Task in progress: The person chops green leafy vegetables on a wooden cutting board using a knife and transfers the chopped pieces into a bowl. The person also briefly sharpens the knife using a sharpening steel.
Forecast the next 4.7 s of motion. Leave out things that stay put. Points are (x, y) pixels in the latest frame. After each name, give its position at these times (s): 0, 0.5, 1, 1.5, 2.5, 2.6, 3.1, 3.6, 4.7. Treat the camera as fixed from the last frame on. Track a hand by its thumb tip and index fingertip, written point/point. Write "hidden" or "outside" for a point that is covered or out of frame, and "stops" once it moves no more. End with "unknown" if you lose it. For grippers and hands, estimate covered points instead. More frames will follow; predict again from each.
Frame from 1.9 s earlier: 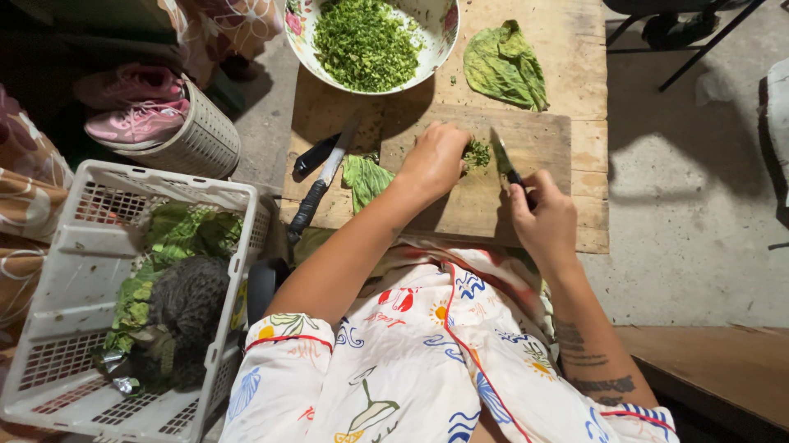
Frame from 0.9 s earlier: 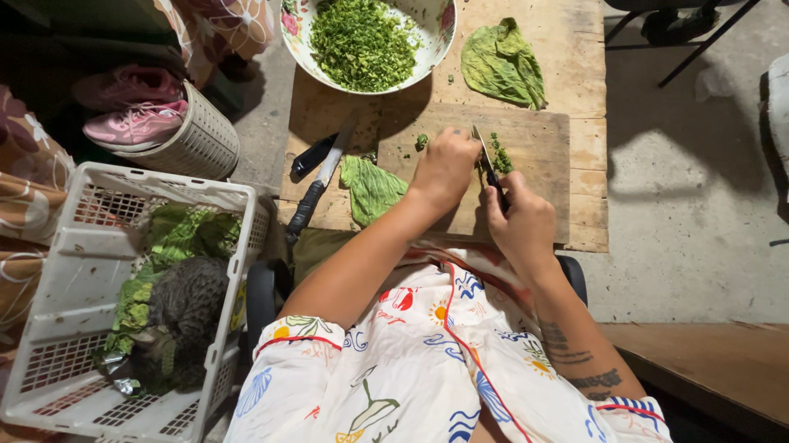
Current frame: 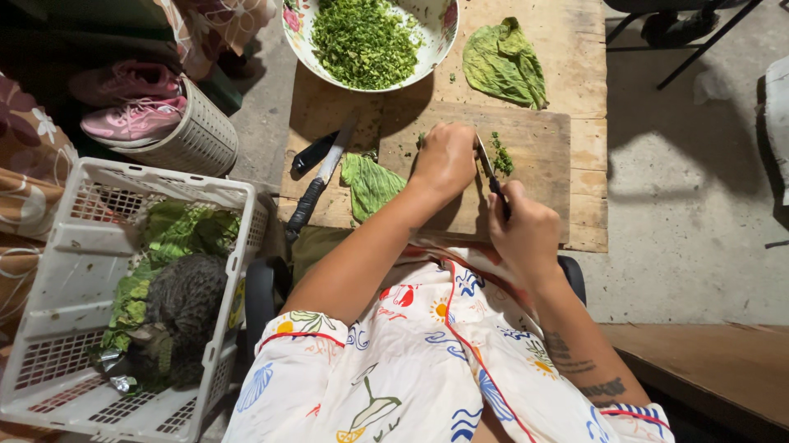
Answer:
small black-handled paring knife: (491, 176) (486, 163) (477, 156) (493, 181) (484, 170) (480, 173) (475, 167) (476, 175) (465, 161)
small bunch of chopped greens: (489, 159) (489, 157) (492, 155) (491, 159) (469, 159) (469, 158) (485, 157) stops
left hand: (467, 149)/(466, 152) (467, 154)/(470, 150) (470, 160)/(467, 150) (460, 157)/(466, 156) (446, 172)/(431, 146) (455, 172)/(443, 146) (465, 159)/(465, 150) (456, 162)/(456, 160) (452, 160)/(452, 157)
right hand: (490, 194)/(503, 198) (487, 180)/(499, 183) (479, 176)/(488, 180) (494, 195)/(506, 198) (486, 186)/(497, 183) (483, 190)/(494, 186) (476, 187)/(489, 184) (479, 196)/(492, 197) (467, 180)/(478, 180)

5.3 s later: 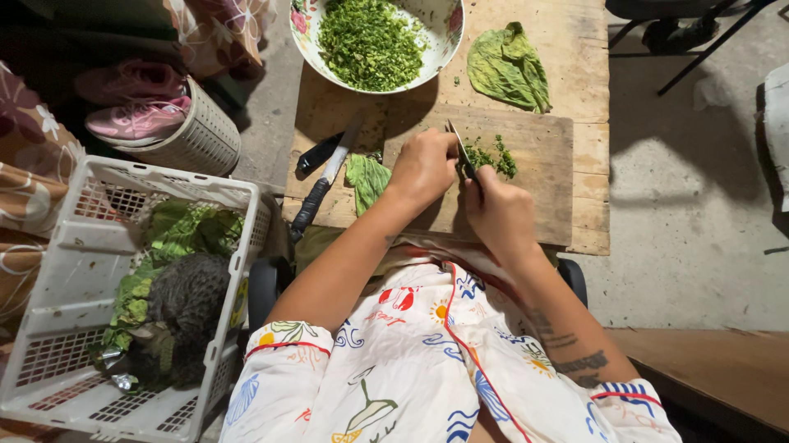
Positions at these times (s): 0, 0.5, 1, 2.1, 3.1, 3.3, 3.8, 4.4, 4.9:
small black-handled paring knife: (466, 161) (505, 182) (479, 179) (466, 169) (464, 164) (489, 168) (505, 181) (487, 179) (472, 155)
small bunch of chopped greens: (485, 158) (479, 157) (475, 162) (470, 165) (469, 164) (466, 160) (486, 160) (473, 163) (471, 159)
left hand: (452, 159)/(454, 154) (461, 165)/(459, 153) (466, 161)/(466, 154) (454, 168)/(459, 161) (450, 165)/(450, 162) (457, 165)/(448, 149) (481, 174)/(473, 155) (464, 165)/(463, 163) (465, 168)/(462, 164)
right hand: (468, 180)/(479, 182) (507, 198)/(517, 200) (479, 197)/(491, 193) (468, 193)/(478, 196) (467, 184)/(479, 187) (495, 188)/(503, 184) (508, 200)/(519, 199) (488, 199)/(500, 198) (475, 178)/(484, 182)

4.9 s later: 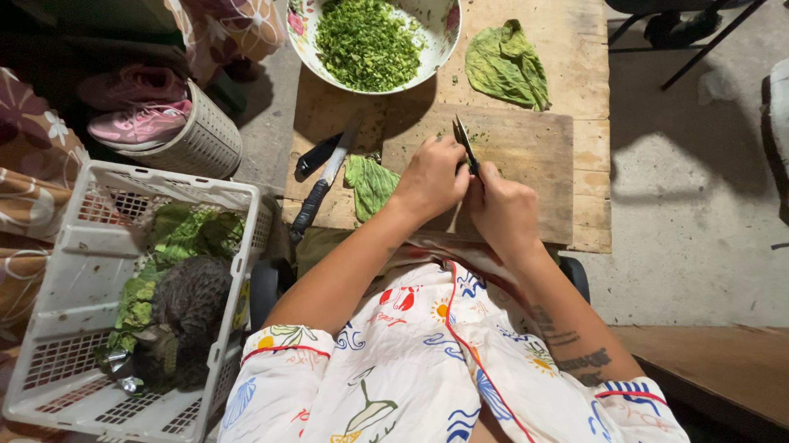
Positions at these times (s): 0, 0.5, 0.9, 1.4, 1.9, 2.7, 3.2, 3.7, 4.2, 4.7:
small black-handled paring knife: (470, 155) (483, 187) (471, 161) (476, 180) (478, 177) (474, 174) (460, 165) (526, 172) (500, 180) (519, 175)
left hand: (464, 168)/(461, 164) (458, 166)/(457, 162) (457, 165)/(458, 165) (457, 163)/(460, 161) (459, 164)/(458, 162) (454, 167)/(453, 164) (454, 162)/(449, 161) (449, 136)/(439, 136) (482, 184)/(502, 129) (481, 164)/(480, 159)
right hand: (473, 177)/(483, 182) (484, 207)/(497, 207) (474, 181)/(485, 183) (477, 199)/(488, 203) (481, 198)/(494, 200) (476, 194)/(490, 192) (465, 188)/(475, 190) (530, 190)/(538, 189) (507, 195)/(511, 183) (537, 192)/(541, 181)

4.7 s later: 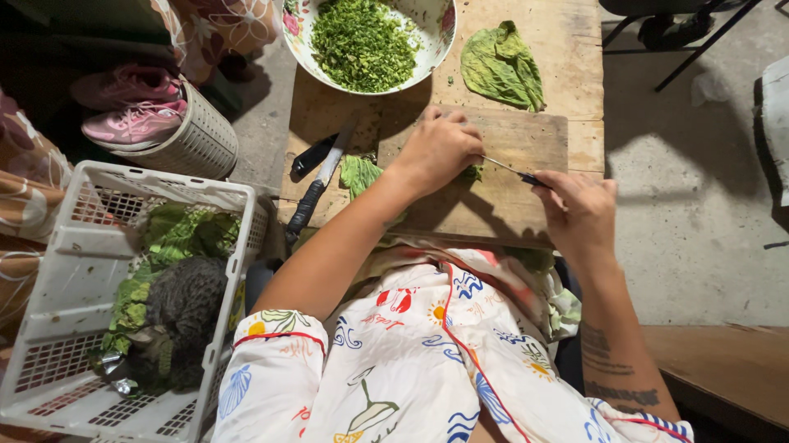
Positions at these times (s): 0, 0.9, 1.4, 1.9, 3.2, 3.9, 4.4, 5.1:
small black-handled paring knife: (518, 174) (504, 173) (535, 169) (516, 171) (502, 149) (542, 180) (480, 185) (461, 139)
left hand: (480, 163)/(478, 158) (444, 138)/(475, 127) (484, 182)/(457, 136) (489, 161)/(494, 143) (374, 32)/(367, 37) (429, 127)/(438, 123) (470, 171)/(468, 147) (447, 100)/(451, 89)
right hand: (536, 191)/(539, 180) (523, 188)/(526, 178) (546, 189)/(550, 178) (527, 190)/(531, 180) (524, 168)/(522, 155) (557, 199)/(560, 186) (485, 204)/(492, 193) (469, 161)/(470, 151)

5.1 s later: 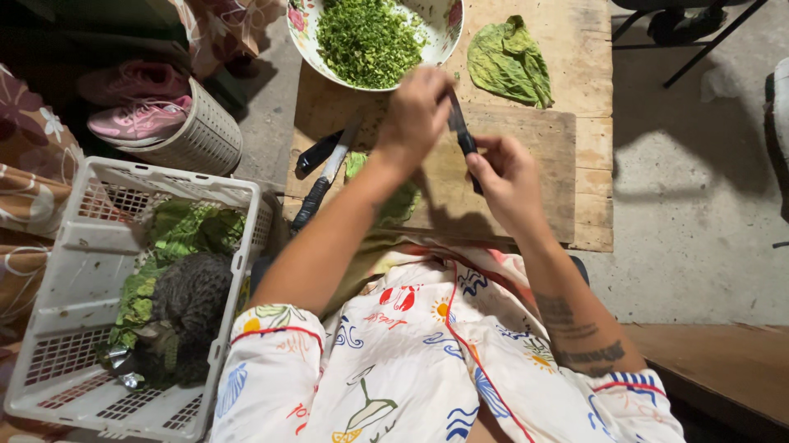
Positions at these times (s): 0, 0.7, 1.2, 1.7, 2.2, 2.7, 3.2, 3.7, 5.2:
small black-handled paring knife: (464, 135) (470, 143) (506, 148) (512, 150) (524, 140) (523, 135) (497, 150) (483, 170) (494, 157)
long black-handled knife: (325, 177) (325, 177) (321, 176) (355, 165) (439, 146) (467, 154) (466, 143) (446, 126) (470, 144)
left hand: (449, 96)/(453, 85) (370, 43)/(370, 32) (329, 199)/(305, 179) (360, 188)/(347, 173) (417, 168)/(418, 164) (441, 176)/(438, 166) (440, 158)/(441, 160) (437, 148)/(428, 142) (448, 163)/(447, 164)
right hand: (472, 158)/(472, 148) (480, 167)/(480, 156) (514, 173)/(511, 160) (517, 165)/(508, 161) (528, 152)/(523, 142) (521, 155)/(514, 153) (499, 169)/(495, 160) (484, 196)/(474, 192) (492, 173)/(487, 163)

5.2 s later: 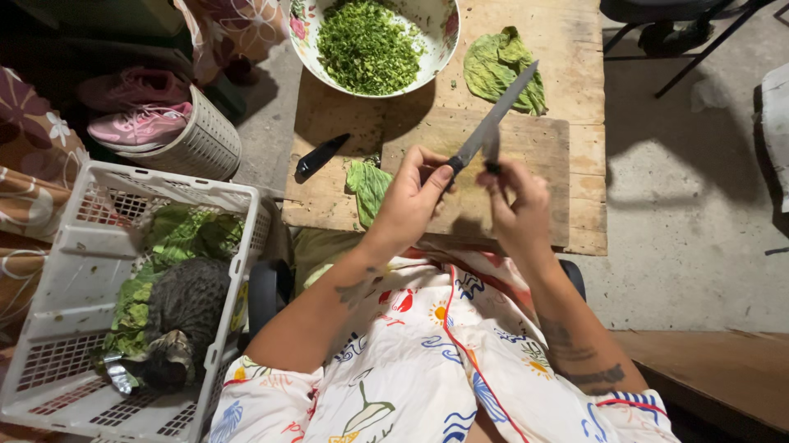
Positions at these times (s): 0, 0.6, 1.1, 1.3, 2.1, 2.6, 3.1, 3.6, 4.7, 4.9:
small black-handled paring knife: (492, 160) (485, 167) (484, 173) (493, 161) (513, 145) (488, 160) (485, 172) (487, 165) (511, 147) (486, 167)
long black-handled knife: (470, 148) (465, 136) (464, 129) (477, 146) (479, 144) (476, 144) (456, 133) (476, 147) stops
left hand: (447, 166)/(446, 167) (448, 158)/(443, 155) (448, 160)/(434, 149) (453, 163)/(449, 165) (452, 168)/(450, 169) (448, 163)/(447, 165) (445, 161)/(434, 155) (458, 170)/(447, 162) stops
right hand: (490, 176)/(485, 166) (483, 187)/(477, 178) (490, 193)/(476, 193) (491, 180)/(485, 174) (505, 156)/(502, 153) (491, 183)/(487, 173) (488, 195)/(478, 193) (491, 179)/(478, 181) (505, 159)/(500, 154) (492, 182)/(479, 183)

